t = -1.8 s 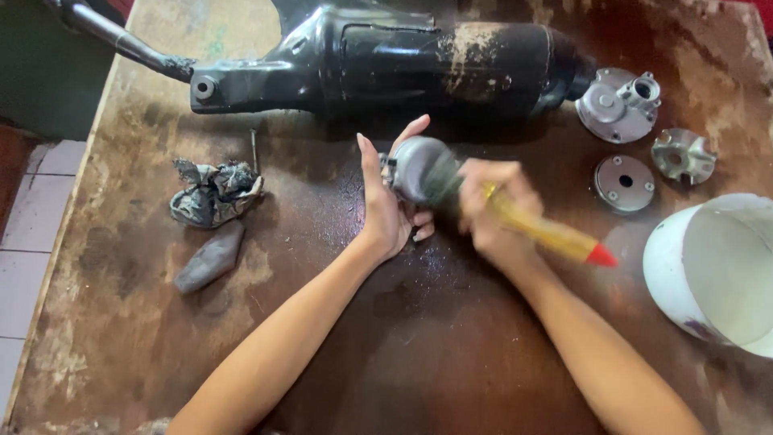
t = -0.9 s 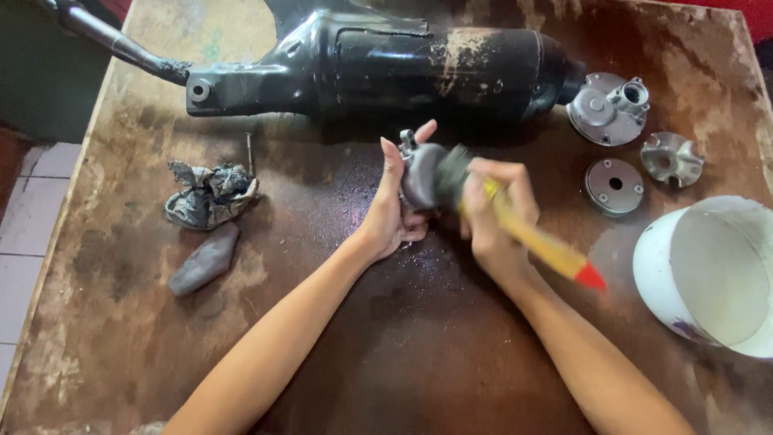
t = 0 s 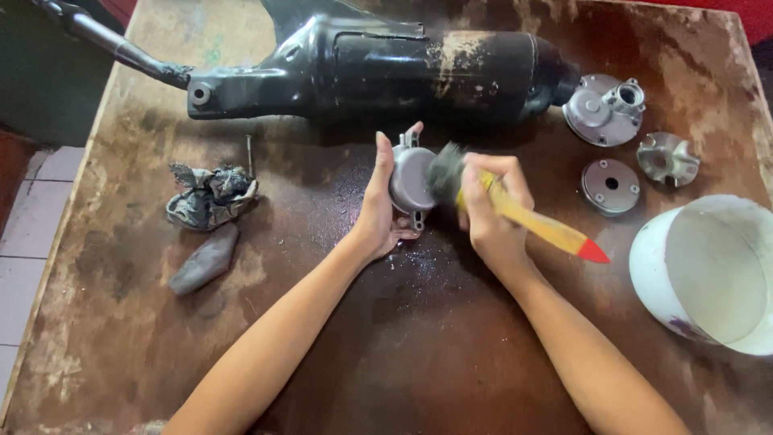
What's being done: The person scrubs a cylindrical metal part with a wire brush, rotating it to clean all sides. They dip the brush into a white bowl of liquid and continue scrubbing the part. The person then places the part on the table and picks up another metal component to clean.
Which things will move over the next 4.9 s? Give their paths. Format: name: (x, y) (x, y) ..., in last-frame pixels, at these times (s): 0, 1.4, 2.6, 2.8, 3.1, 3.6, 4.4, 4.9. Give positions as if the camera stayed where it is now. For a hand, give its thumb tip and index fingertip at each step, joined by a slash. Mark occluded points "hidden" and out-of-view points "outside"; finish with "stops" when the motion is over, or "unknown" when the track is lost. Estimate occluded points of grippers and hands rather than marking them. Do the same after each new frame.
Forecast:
round silver metal housing with mounting tabs: (412, 179) (401, 183) (417, 192) (414, 185) (415, 197) (413, 182) (419, 190) (422, 190)
yellow brush with red tip: (519, 213) (494, 239) (487, 247) (497, 242) (497, 252) (503, 244) (501, 246) (516, 238)
left hand: (374, 140)/(422, 131) (347, 145)/(412, 137) (393, 143)/(436, 167) (374, 139)/(420, 140) (362, 147)/(432, 163) (363, 153)/(431, 148) (367, 154)/(442, 150) (414, 173)/(437, 141)
right hand: (468, 175)/(468, 164) (442, 195)/(447, 179) (428, 222)/(429, 210) (447, 200)/(450, 186) (443, 220)/(445, 207) (454, 207)/(460, 193) (445, 208)/(451, 196) (466, 197)/(467, 182)

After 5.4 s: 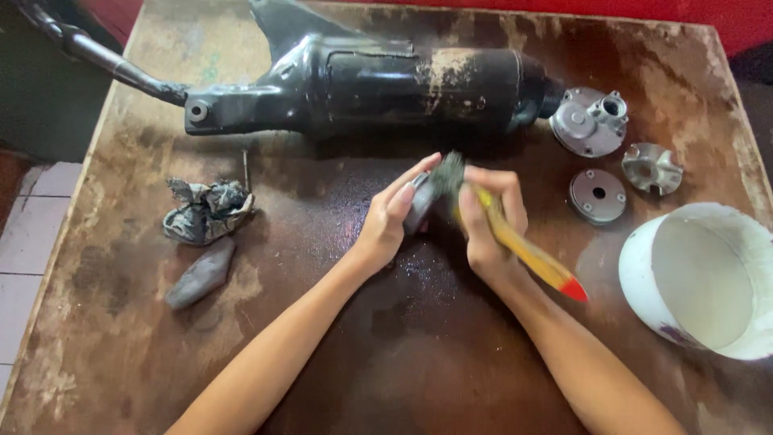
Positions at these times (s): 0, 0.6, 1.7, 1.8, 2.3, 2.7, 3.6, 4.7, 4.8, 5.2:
round silver metal housing with mounting tabs: (419, 203) (411, 194) (405, 196) (403, 193) (411, 188) (410, 191) (412, 188) (414, 198) (420, 199) (413, 195)
yellow brush with red tip: (510, 238) (490, 262) (489, 258) (498, 225) (484, 256) (493, 243) (513, 228) (497, 225) (480, 250) (486, 233)
left hand: (412, 184)/(435, 157) (371, 163)/(414, 159) (357, 159)/(411, 148) (359, 160)/(411, 147) (388, 161)/(419, 157) (402, 162)/(414, 153) (406, 167)/(403, 159) (394, 162)/(433, 166) (395, 165)/(427, 167) (389, 163)/(428, 167)
right hand: (469, 193)/(471, 177) (437, 233)/(440, 217) (435, 228)/(437, 213) (451, 188)/(451, 174) (435, 218)/(435, 205) (448, 202)/(458, 181) (468, 188)/(469, 178) (450, 186)/(457, 174) (422, 225)/(426, 208) (441, 193)/(445, 179)

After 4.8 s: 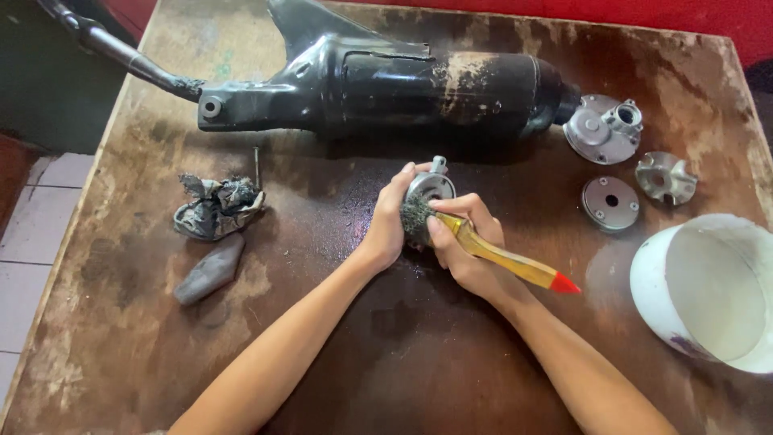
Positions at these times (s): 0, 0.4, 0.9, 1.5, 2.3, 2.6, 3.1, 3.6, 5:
round silver metal housing with mounting tabs: (429, 199) (422, 195) (411, 188) (417, 191) stops
yellow brush with red tip: (489, 251) (497, 234) (513, 231) (526, 227) (518, 237) (503, 247) (520, 239) (515, 231) (496, 255)
left hand: (405, 164)/(437, 167) (399, 162)/(437, 167) (381, 158)/(425, 176) (384, 160)/(429, 164) (387, 162)/(427, 167) (384, 160)/(424, 163) (387, 164)/(430, 167) (385, 162)/(429, 166) (385, 166)/(421, 162)
right hand: (431, 225)/(435, 208) (451, 194)/(456, 180) (463, 192)/(463, 190) (467, 194)/(474, 185) (468, 197)/(473, 191) (452, 206)/(460, 198) (471, 196)/(476, 190) (470, 191)/(476, 182) (443, 213)/(449, 203)

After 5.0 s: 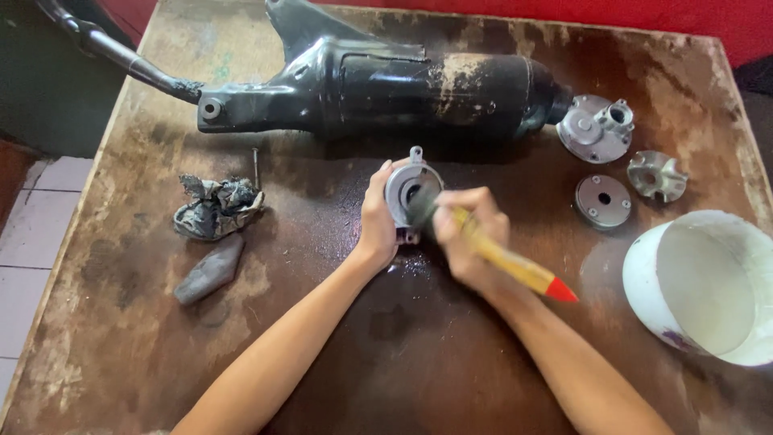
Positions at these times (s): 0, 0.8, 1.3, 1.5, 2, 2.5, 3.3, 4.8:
round silver metal housing with mounting tabs: (412, 195) (409, 184) (397, 180) (392, 181) (413, 193) (410, 190) (429, 207) (355, 211)
yellow brush with red tip: (493, 251) (500, 232) (503, 247) (448, 291) (517, 231) (506, 240) (513, 252) (715, 196)
left hand: (382, 164)/(418, 161) (375, 156)/(415, 152) (359, 158)/(405, 151) (356, 158)/(406, 157) (382, 163)/(424, 166) (378, 162)/(419, 177) (406, 170)/(440, 175) (325, 175)/(366, 176)
right hand: (440, 210)/(447, 201) (453, 191)/(458, 186) (440, 227)/(439, 226) (404, 307)/(406, 305) (457, 205)/(457, 197) (433, 221)/(439, 215) (441, 218)/(435, 207) (620, 176)/(608, 176)

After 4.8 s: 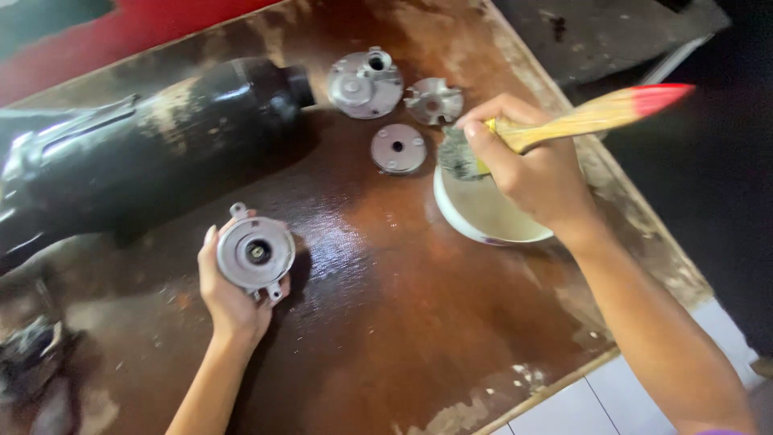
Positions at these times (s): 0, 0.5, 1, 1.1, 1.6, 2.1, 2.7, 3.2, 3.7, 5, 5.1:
round silver metal housing with mounting tabs: (256, 253) (329, 219) (326, 218) (327, 212) (313, 208) (317, 214) (333, 219) (335, 215) (333, 213) (327, 211) (328, 218)
yellow brush with red tip: (558, 128) (389, 239) (394, 240) (386, 216) (397, 212) (403, 206) (395, 242) (391, 236) (404, 211) (398, 206) (395, 228)
left hand: (207, 232)/(258, 215) (290, 198)/(326, 181) (289, 197)/(328, 183) (284, 195)/(325, 182) (270, 199)/(310, 183) (273, 201)/(308, 181) (292, 191)/(332, 180) (296, 191)/(336, 182) (295, 192)/(334, 179) (282, 195)/(321, 180) (283, 195)/(323, 182)
right hand: (469, 138)/(465, 140) (326, 220)/(327, 218) (328, 210)/(323, 203) (316, 228)/(310, 222) (331, 218)/(321, 214) (337, 219)/(331, 222) (333, 198)/(329, 195) (331, 196)/(323, 191) (347, 180)/(338, 176) (340, 188)/(350, 180) (331, 213)/(342, 203)

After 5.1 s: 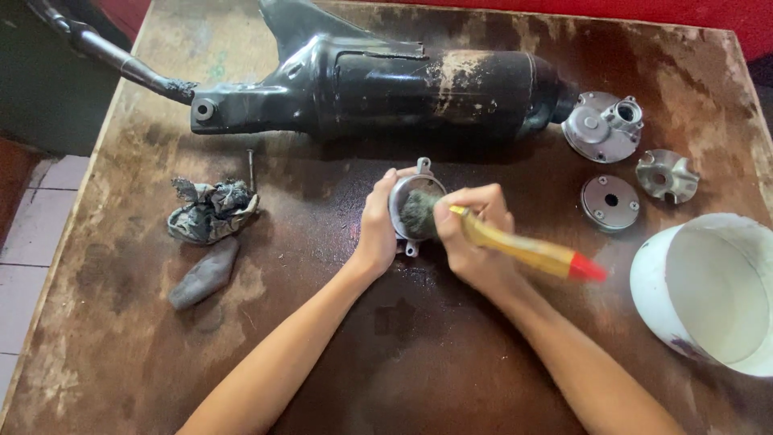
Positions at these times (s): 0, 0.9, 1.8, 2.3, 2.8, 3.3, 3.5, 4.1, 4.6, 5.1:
yellow brush with red tip: (502, 242) (525, 209) (513, 227) (521, 215) (508, 240) (488, 247) (492, 247) (515, 235) (510, 247) (493, 268)
left hand: (386, 169)/(424, 171) (403, 175)/(436, 174) (399, 173)/(432, 170) (401, 175)/(436, 172) (396, 176)/(427, 168) (385, 174)/(416, 167) (384, 168)/(418, 165) (378, 169)/(410, 162) (387, 168)/(423, 168) (404, 175)/(436, 179)
right hand: (440, 205)/(457, 199) (457, 202)/(454, 199) (462, 189)/(470, 183) (451, 200)/(464, 189) (440, 226)/(454, 209) (421, 243)/(424, 229) (439, 211)/(447, 202) (443, 224)/(446, 217) (454, 205)/(466, 192) (440, 215)/(455, 207)

